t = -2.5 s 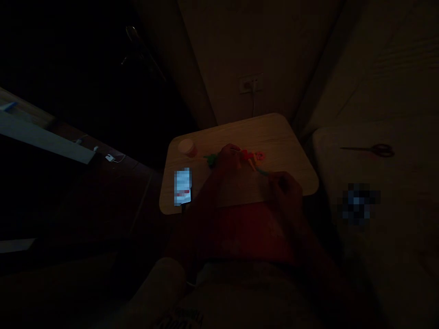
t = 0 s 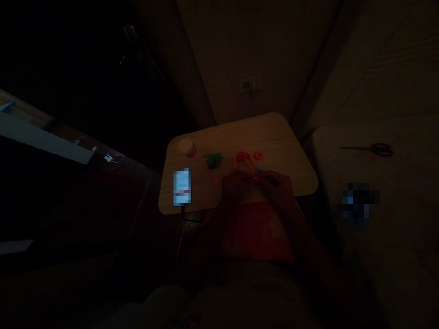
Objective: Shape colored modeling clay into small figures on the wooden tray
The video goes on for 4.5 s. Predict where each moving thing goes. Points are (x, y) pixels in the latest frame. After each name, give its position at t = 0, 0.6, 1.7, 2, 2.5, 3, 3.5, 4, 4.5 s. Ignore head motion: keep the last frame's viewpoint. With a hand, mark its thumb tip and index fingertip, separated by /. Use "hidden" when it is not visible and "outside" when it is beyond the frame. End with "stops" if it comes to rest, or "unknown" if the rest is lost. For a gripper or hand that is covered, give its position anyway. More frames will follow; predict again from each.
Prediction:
left hand: (255, 178)/(254, 179) (255, 180)/(254, 180) (255, 183)/(255, 178) (257, 185)/(256, 179) (258, 188)/(257, 182) (259, 190)/(259, 186) (257, 182)/(256, 178) (262, 187)/(261, 180) (261, 186)/(261, 179)

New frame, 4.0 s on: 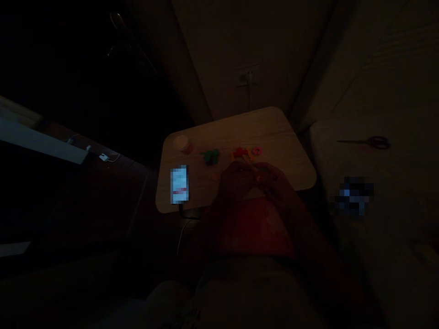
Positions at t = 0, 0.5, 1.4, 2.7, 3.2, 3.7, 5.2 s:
orange clay strip: (257, 177) (258, 178) (257, 174) (252, 161) (253, 159) (253, 159) (251, 155)
left hand: (260, 183)/(259, 176) (260, 182)/(260, 175) (259, 176)/(260, 167) (251, 162)/(252, 164) (252, 163)/(251, 164) (251, 163)/(251, 164) (226, 159)/(230, 158)
right hand: (257, 179)/(256, 167) (257, 180)/(257, 168) (258, 174)/(261, 168) (255, 167)/(257, 167) stops

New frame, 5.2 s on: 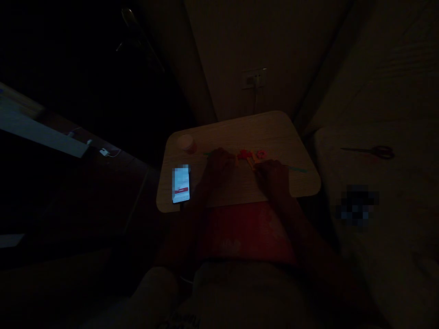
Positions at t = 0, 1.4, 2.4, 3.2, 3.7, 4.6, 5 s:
small orange clay piece: hidden (242, 178) (241, 180) (240, 186) (282, 169) (264, 176) (262, 177)
left hand: (229, 161)/(233, 159) (242, 179)/(240, 178) (242, 181)/(241, 177) (242, 182)/(242, 188) (224, 171)/(227, 175) (229, 179)/(233, 171) (229, 177)/(233, 175)
right hand: (256, 170)/(254, 167) (250, 181)/(250, 173) (243, 183)/(241, 178) (244, 186)/(240, 187) (275, 170)/(272, 171) (262, 176)/(260, 175) (259, 176)/(258, 176)

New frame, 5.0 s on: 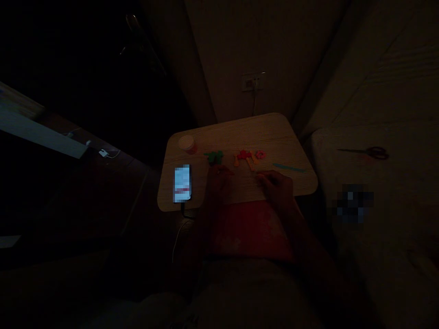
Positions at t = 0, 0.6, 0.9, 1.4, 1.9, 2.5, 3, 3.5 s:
small orange clay piece: (261, 176) (258, 177) (258, 178) (258, 179) (256, 180) (254, 180) (252, 180) (249, 181)
left hand: (229, 177)/(233, 175) (260, 182)/(262, 176) (260, 181)/(268, 176) (257, 183)/(261, 179) (258, 184)/(265, 179) (254, 181)/(249, 186) (249, 175)/(253, 173) (255, 181)/(250, 183)
right hand: (258, 176)/(258, 176) (259, 179)/(255, 183) (261, 179)/(256, 185) (256, 181)/(255, 181) (258, 182)/(257, 184) (264, 175)/(261, 182) stops

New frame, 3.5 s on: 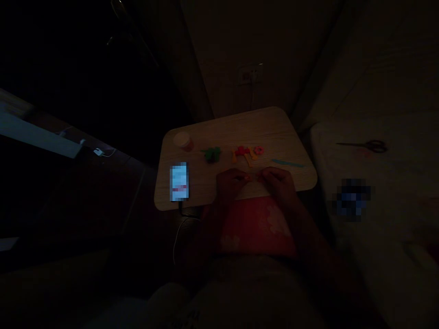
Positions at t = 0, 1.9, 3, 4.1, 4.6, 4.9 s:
teal plastic clay knife: (288, 164) (279, 163) (262, 178) hidden (261, 181) (261, 181)
small orange clay piece: (247, 177) hidden (253, 182) (254, 184) hidden hidden
left hand: (253, 177)/(248, 180) (244, 183)/(248, 182) (255, 185)/(254, 183) stops
right hand: (262, 172)/(260, 178) (283, 165)/(282, 162) (267, 180)/(262, 178) (262, 189)/(256, 186) (266, 187)/(261, 184) (265, 188)/(260, 184)

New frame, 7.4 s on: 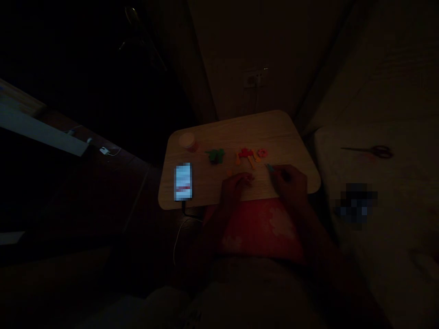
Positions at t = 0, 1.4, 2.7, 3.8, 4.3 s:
left hand: (246, 176)/(251, 177) (249, 178)/(250, 178) (229, 168)/(231, 170) (259, 181)/(260, 178) (255, 177)/(259, 180)

